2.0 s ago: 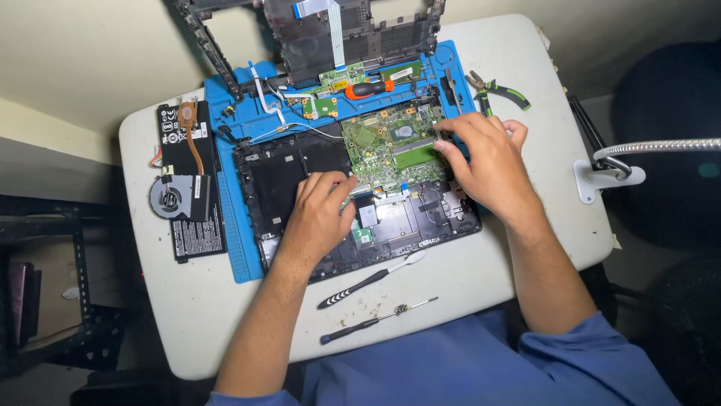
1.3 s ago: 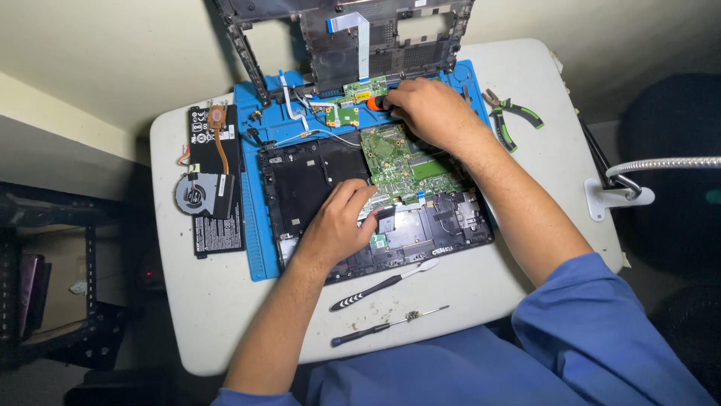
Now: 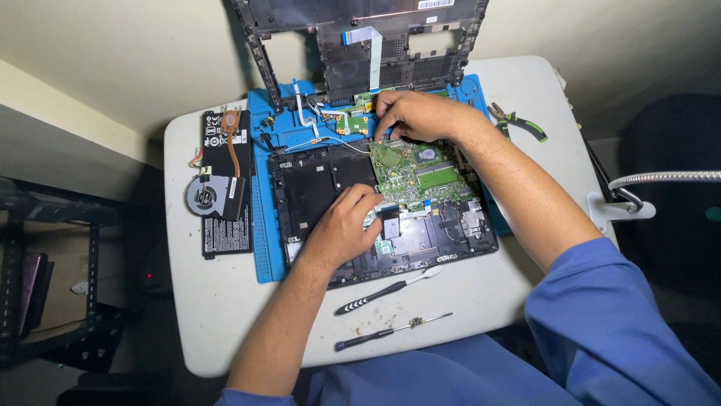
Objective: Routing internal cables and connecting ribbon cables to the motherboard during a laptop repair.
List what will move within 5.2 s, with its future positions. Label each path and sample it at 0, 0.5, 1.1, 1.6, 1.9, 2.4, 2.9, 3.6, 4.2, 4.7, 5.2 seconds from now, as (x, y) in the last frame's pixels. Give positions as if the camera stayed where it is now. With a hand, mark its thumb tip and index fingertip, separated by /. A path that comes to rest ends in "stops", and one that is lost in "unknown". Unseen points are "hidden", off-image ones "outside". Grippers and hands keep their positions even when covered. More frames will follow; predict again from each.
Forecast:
right hand: (391, 140)/(377, 141) (397, 135)/(393, 141) (397, 136)/(392, 138) (392, 138)/(391, 137) (394, 135)/(386, 132) (391, 132)/(389, 133) (430, 113)/(421, 108) (416, 129)/(419, 127) (393, 131)/(390, 138) stops

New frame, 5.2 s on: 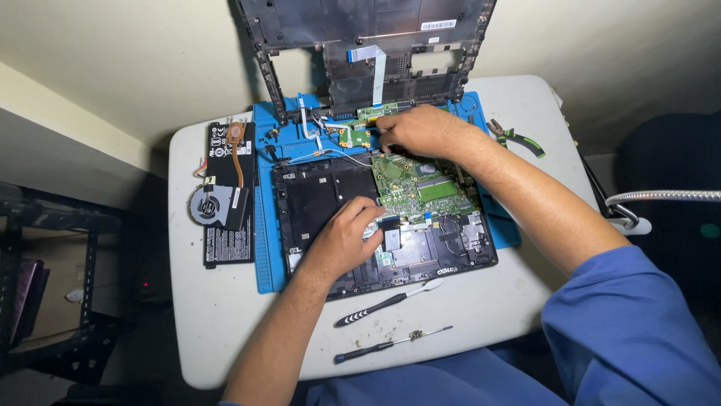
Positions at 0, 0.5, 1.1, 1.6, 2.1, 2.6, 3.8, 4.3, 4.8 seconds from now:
left hand: (380, 230)/(384, 214) (380, 230)/(385, 215) (380, 231)/(385, 215) (382, 231)/(386, 215) (380, 226)/(389, 210) (378, 223)/(387, 207) (377, 224)/(387, 207) (378, 227)/(386, 207) (365, 199)/(366, 178)
right hand: (398, 142)/(392, 153) (400, 145)/(395, 153) (396, 148)/(391, 154) (400, 130)/(407, 133) (481, 127)/(483, 123) (485, 181)/(479, 170) (408, 218)/(412, 220) (408, 230)/(413, 229) (414, 227)/(423, 226)

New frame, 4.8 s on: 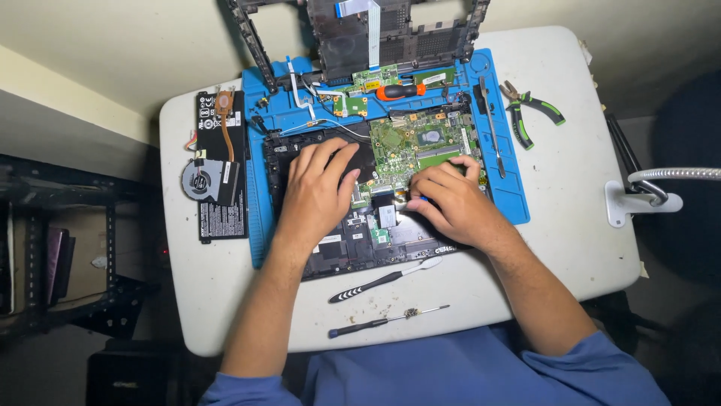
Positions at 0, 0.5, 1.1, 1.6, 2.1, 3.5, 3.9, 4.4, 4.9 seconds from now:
left hand: (356, 171)/(356, 149) (356, 138)/(353, 138) (338, 185)/(338, 160) (359, 209)/(360, 181) (360, 207)/(364, 187) (369, 189)/(383, 165) (367, 186)/(378, 161) (371, 192)/(380, 169) (370, 195)/(379, 174)
right hand: (407, 202)/(419, 201) (441, 190)/(447, 186) (459, 163)/(448, 157) (495, 146)/(492, 140) (478, 145)/(469, 132) (470, 142)/(456, 122) (471, 142)/(463, 132) stops

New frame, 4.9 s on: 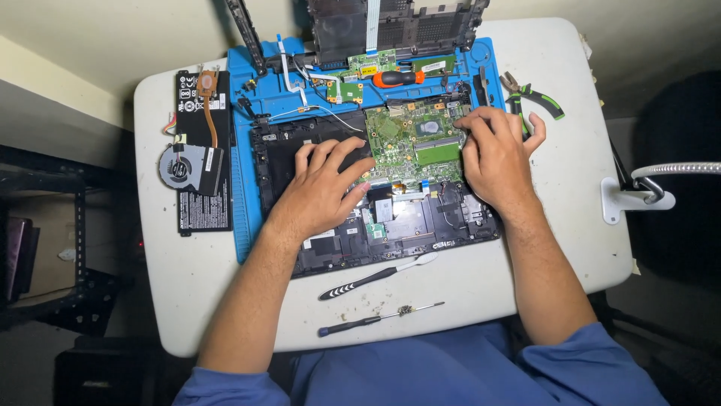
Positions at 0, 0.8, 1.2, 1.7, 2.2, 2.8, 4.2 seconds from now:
blue-handled precision screwdriver: (381, 318) (381, 318) (381, 318) (381, 318) (381, 318) (382, 313) (370, 173)
left hand: (364, 187)/(373, 165) (364, 187)/(378, 163) (358, 186)/(376, 165) (358, 186)/(373, 169) (347, 183)/(349, 159) (385, 320)/(375, 318) (353, 181)/(353, 177)
right hand: (473, 139)/(462, 129) (473, 138)/(463, 128) (473, 136)/(467, 121) (473, 137)/(466, 125) (472, 137)/(462, 128) (510, 126)/(504, 108) (404, 165)/(403, 158)

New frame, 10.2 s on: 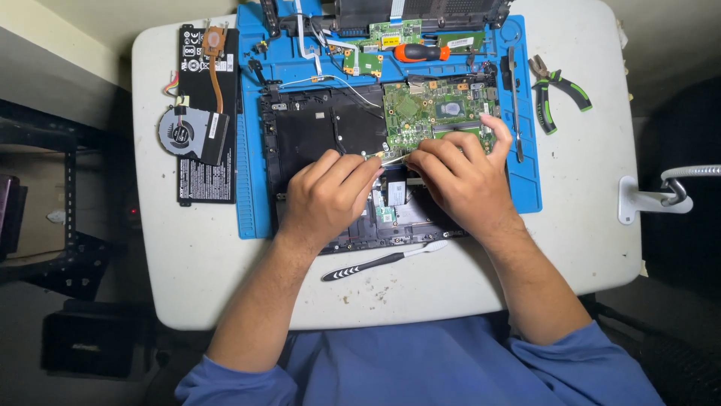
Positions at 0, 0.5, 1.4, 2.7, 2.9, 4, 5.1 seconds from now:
blue-handled precision screwdriver: (390, 162) (391, 165) (398, 153) (408, 158) (407, 159) (409, 150) (317, 132)
left hand: (375, 165)/(381, 164) (377, 170)/(381, 169) (374, 166)/(376, 160) (384, 172)/(386, 163) (383, 172)/(387, 163) (390, 164)/(389, 155) (299, 114)/(301, 119)
right hand: (414, 152)/(415, 157) (415, 160)/(422, 160) (492, 123)/(500, 118) (480, 130)/(487, 120) (477, 132)/(483, 121) (469, 129)/(487, 121) (390, 216)/(392, 161)

